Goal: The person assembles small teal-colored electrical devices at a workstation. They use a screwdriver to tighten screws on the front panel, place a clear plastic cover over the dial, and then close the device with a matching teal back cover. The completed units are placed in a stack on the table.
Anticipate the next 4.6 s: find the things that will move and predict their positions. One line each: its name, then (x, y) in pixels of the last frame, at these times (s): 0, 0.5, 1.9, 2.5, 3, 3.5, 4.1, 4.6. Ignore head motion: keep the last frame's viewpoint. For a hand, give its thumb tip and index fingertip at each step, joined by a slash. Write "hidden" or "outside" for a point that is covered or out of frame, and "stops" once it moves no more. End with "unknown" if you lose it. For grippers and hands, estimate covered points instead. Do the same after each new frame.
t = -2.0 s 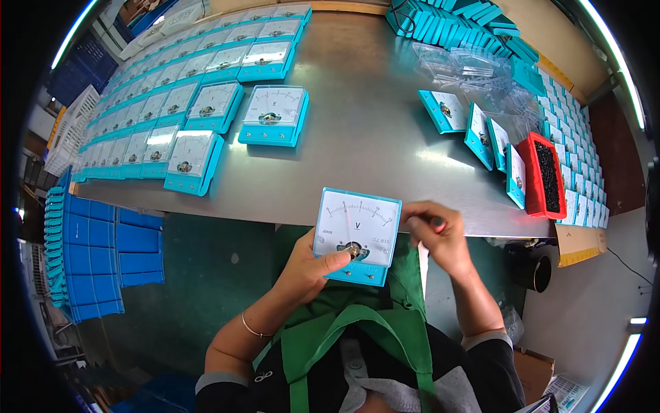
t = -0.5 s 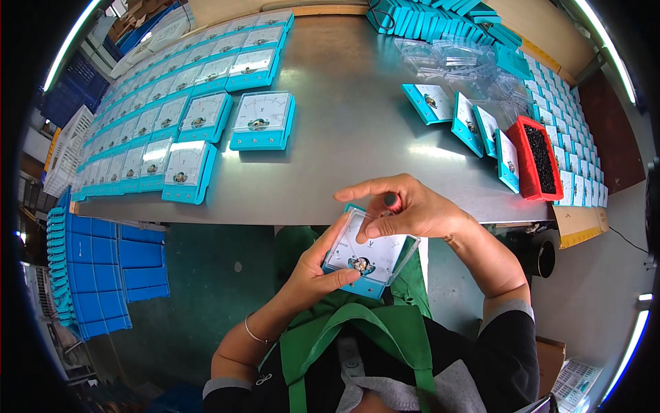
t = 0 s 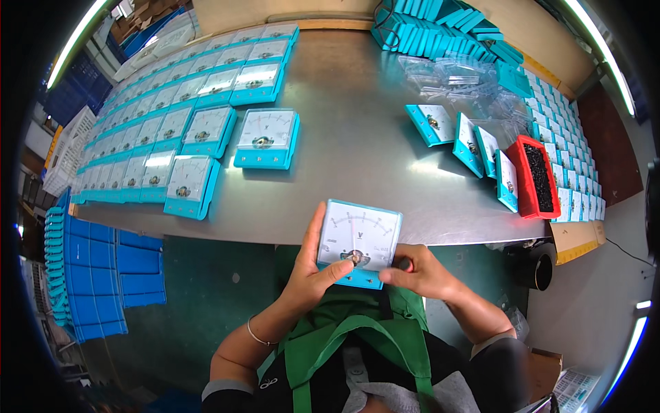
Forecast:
red-handled screwdriver: (405, 264) (391, 184) (415, 203) (393, 231) (370, 259) (352, 182) (348, 166) (404, 193)
teal voltmeter with white dial: (358, 244) (319, 214) (313, 255) (309, 240) (318, 252) (262, 211) (232, 168) (233, 171)
teal voltmeter with white dial: (266, 138) (266, 138) (266, 138) (266, 138) (266, 138) (266, 138) (248, 118) (251, 117)
teal voltmeter with white dial: (431, 124) (431, 124) (431, 124) (431, 124) (431, 124) (431, 124) (431, 124) (371, 158)
clear plastic dial cover: (360, 235) (299, 210) (298, 246) (293, 230) (309, 252) (265, 204) (233, 161) (233, 163)
teal back cover: hidden hidden (386, 193) (350, 223) (334, 238) (281, 227) (258, 169) (259, 176)
left hand: (351, 264)/(319, 205) (317, 232)/(293, 166) (335, 248)/(316, 187) (320, 240)/(307, 185) (355, 282)/(305, 203) (298, 234)/(282, 192) (268, 187)/(243, 150) (324, 189)/(342, 184)
right hand: (381, 272)/(377, 259) (363, 200)/(369, 176) (395, 225)/(393, 168) (364, 236)/(348, 202) (347, 285)/(338, 213) (312, 157)/(317, 138) (336, 171)/(333, 147) (393, 188)/(389, 171)

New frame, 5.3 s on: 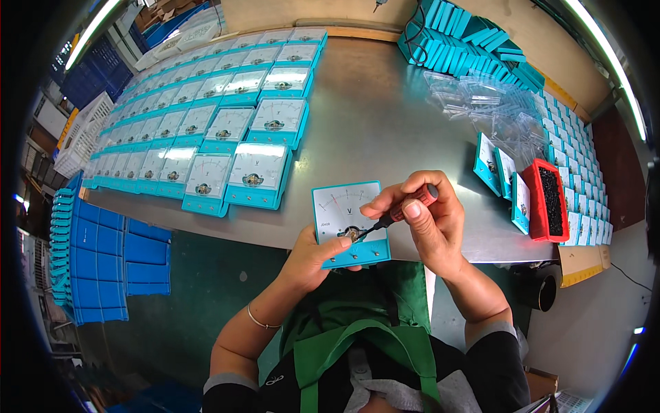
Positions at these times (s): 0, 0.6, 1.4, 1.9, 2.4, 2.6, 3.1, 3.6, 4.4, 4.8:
red-handled screwdriver: (397, 213) (405, 201) (400, 132) hidden hidden hidden (408, 239) (405, 233) (423, 219) (424, 224)
teal voltmeter with white dial: (351, 224) (359, 224) (358, 222) (402, 272) (395, 275) (391, 274) (389, 273) (389, 275) (390, 272) (384, 275)
clear plastic dial cover: hidden hidden (392, 140) (394, 216) (383, 217) (387, 217) (388, 216) (391, 217) (385, 216) (385, 218)
left hand: (350, 240)/(355, 223) (354, 245)/(356, 229) (357, 247)/(358, 228) (385, 284)/(389, 271) (372, 288)/(384, 276) (368, 287)/(380, 275) stops
right hand: (414, 204)/(405, 189) (418, 172)/(401, 156) (391, 134)/(385, 116) (444, 191)/(458, 195) (547, 212)/(549, 209) (545, 198)/(546, 194) (403, 241)/(399, 235) (396, 244)/(401, 235) (416, 196)/(410, 188) (416, 202)/(415, 198)

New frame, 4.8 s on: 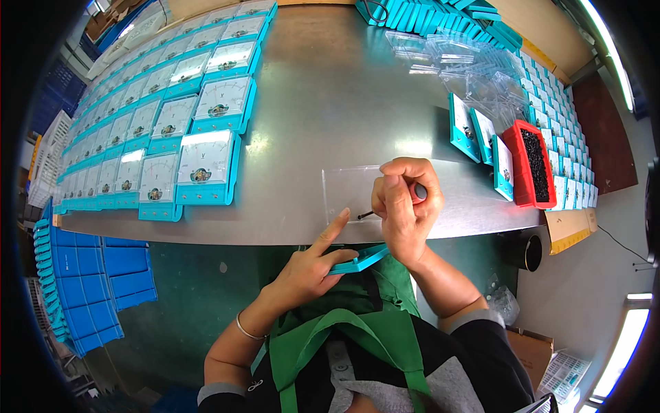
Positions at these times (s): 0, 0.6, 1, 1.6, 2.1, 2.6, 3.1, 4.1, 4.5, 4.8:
red-handled screwdriver: (396, 203) (390, 203) (385, 218) (372, 240) (389, 248) (388, 242) (413, 66) (409, 60) (391, 125) (370, 192)
teal voltmeter with white dial: (358, 260) (299, 232) (327, 226) (326, 237) (332, 243) (327, 207) (288, 201) (287, 212) (270, 245) (301, 227)
clear plastic dial cover: (353, 194) (359, 205) (336, 213) (326, 228) (331, 235) (317, 216) (266, 189) (262, 204) (247, 244) (280, 223)
teal back cover: hidden hidden hidden hidden hidden hidden hidden (401, 103) (357, 163) (345, 201)
left hand: (342, 274)/(354, 257) (300, 254)/(298, 227) (282, 219)/(315, 213) (320, 251)/(328, 228) (324, 263)/(329, 233) (346, 259)/(271, 168) (257, 215)/(287, 152) (267, 234)/(282, 160) (268, 279)/(254, 194) (307, 250)/(280, 171)
right hand: (384, 178)/(381, 174) (381, 218)/(367, 186) (364, 250)/(349, 201) (354, 262)/(335, 222) (357, 255)/(353, 251) (350, 252)/(369, 237) (402, 68)/(400, 54) (388, 73)/(406, 73) (355, 188)/(354, 139) (349, 219)/(336, 154)

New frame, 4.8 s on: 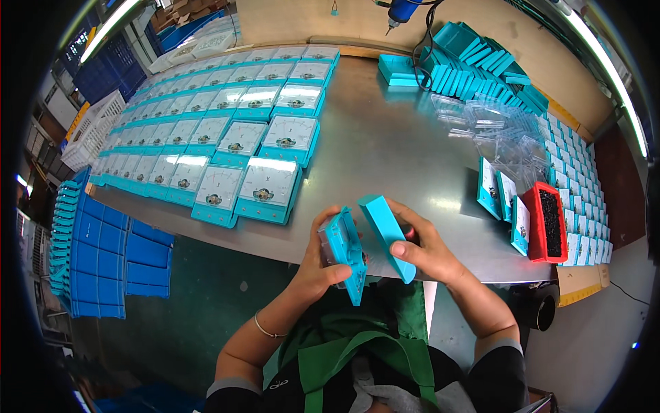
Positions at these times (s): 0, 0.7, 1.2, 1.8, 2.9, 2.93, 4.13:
red-handled screwdriver: (408, 233) (408, 248) (408, 260) (420, 239) hidden hidden (410, 245)
teal voltmeter with white dial: (346, 254) (360, 261) (360, 235) (382, 229) (348, 154) stops
teal voltmeter with white dial: (489, 188) (489, 188) (489, 188) (489, 188) (472, 187) (465, 188) (371, 241)
clear plastic dial cover: (330, 248) (350, 261) (354, 237) (381, 218) (350, 146) stops
teal back cover: (388, 237) (364, 251) (362, 234) (400, 238) (358, 173) stops
left hand: (351, 272)/(336, 205) (380, 296)/(344, 217) (382, 267)/(350, 210) (363, 255)/(375, 235) (394, 243)/(396, 219) (397, 235)/(400, 218) (370, 261)/(372, 240)
right hand: (390, 251)/(384, 199) (380, 297)/(371, 228) (375, 276)/(385, 213) (413, 199)/(402, 213) (462, 211)/(466, 206) (458, 216)/(461, 210) (427, 229)/(425, 205)

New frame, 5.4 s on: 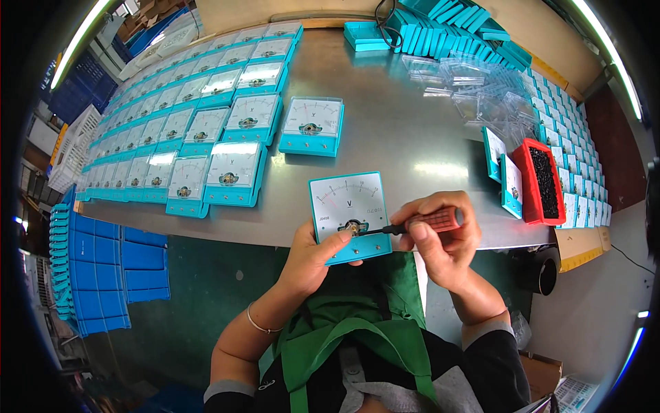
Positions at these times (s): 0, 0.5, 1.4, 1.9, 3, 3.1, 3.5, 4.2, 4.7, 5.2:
red-handled screwdriver: (412, 225) (400, 215) (423, 205) hidden (407, 228) (407, 231) (395, 207) (418, 208) (413, 217) (412, 207)
teal voltmeter with white dial: (350, 217) (364, 236) (347, 227) (382, 265) (381, 266) (381, 266) (379, 267) (379, 266) (378, 267) (330, 249)
clear plastic dial cover: hidden hidden (374, 169) (373, 212) (382, 206) (382, 206) (383, 206) (383, 207) (380, 207) (377, 206)
small black screw: hidden hidden hidden hidden (385, 228) (384, 228) (386, 229) (385, 228) (383, 223) (396, 214)
left hand: (347, 231)/(352, 216) (357, 255)/(358, 239) (340, 255)/(342, 236) (365, 280)/(372, 269) (362, 278)/(370, 264) (362, 279)/(370, 265) (359, 282)/(367, 268) (359, 279)/(366, 266) (356, 280)/(367, 267) (334, 272)/(334, 251)
right hand: (414, 228)/(426, 206) (400, 206)/(404, 196) (401, 206)/(390, 187) (519, 183)/(520, 173) (395, 231)/(394, 224) (396, 232)/(395, 226) (389, 227)/(397, 212) (410, 196)/(402, 193) (405, 200)/(404, 198) (406, 182)/(406, 188)

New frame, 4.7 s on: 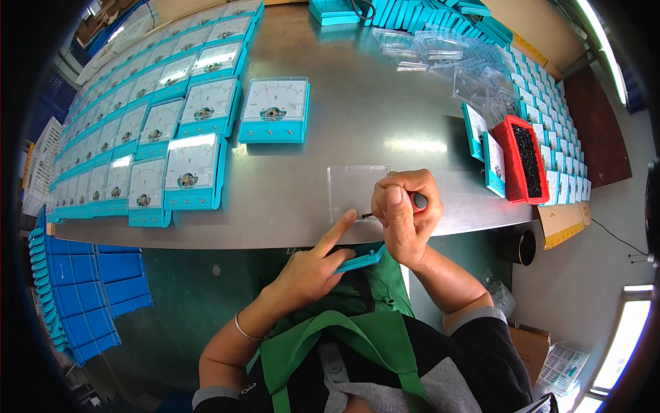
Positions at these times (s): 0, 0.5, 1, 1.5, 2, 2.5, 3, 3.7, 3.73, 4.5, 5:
red-handled screwdriver: (397, 208) (395, 196) (426, 198) (380, 227) (402, 229) hidden hidden (362, 234) (360, 229) (417, 170) (443, 142)
teal voltmeter with white dial: (360, 260) (308, 245) (311, 228) (328, 236) (326, 243) (350, 250) (347, 252) (303, 196) (301, 190) (297, 210) (300, 229)
clear plastic dial cover: (357, 194) (354, 196) (390, 177) (329, 222) (327, 231) (351, 238) (348, 240) (288, 200) (286, 195) (279, 206) (282, 220)
teal back cover: (335, 11) (335, 11) (335, 11) (335, 11) (335, 11) (335, 11) (335, 11) (335, 11) (335, 11) (345, 28) (384, 125)
small black screw: (363, 216) (376, 203) (385, 193) hidden hidden hidden hidden hidden hidden hidden hidden
left hand: (337, 272)/(347, 257) (313, 270)/(310, 245) (304, 246)/(312, 225) (282, 226)/(320, 220) (318, 269)/(322, 237) (337, 276)/(347, 243) (334, 277)/(344, 246) (325, 243)/(267, 159) (318, 237)/(266, 156) (293, 250)/(287, 163) (297, 260)/(285, 174)
right hand: (387, 189)/(385, 186) (386, 169)/(387, 175) (393, 222)/(397, 176) (356, 258)/(344, 217) (367, 245)/(361, 226) (351, 267)/(346, 257) (350, 272)/(345, 264) (328, 241)/(333, 227) (324, 240)/(328, 225) (356, 56)/(354, 55) (411, 117)/(415, 128)

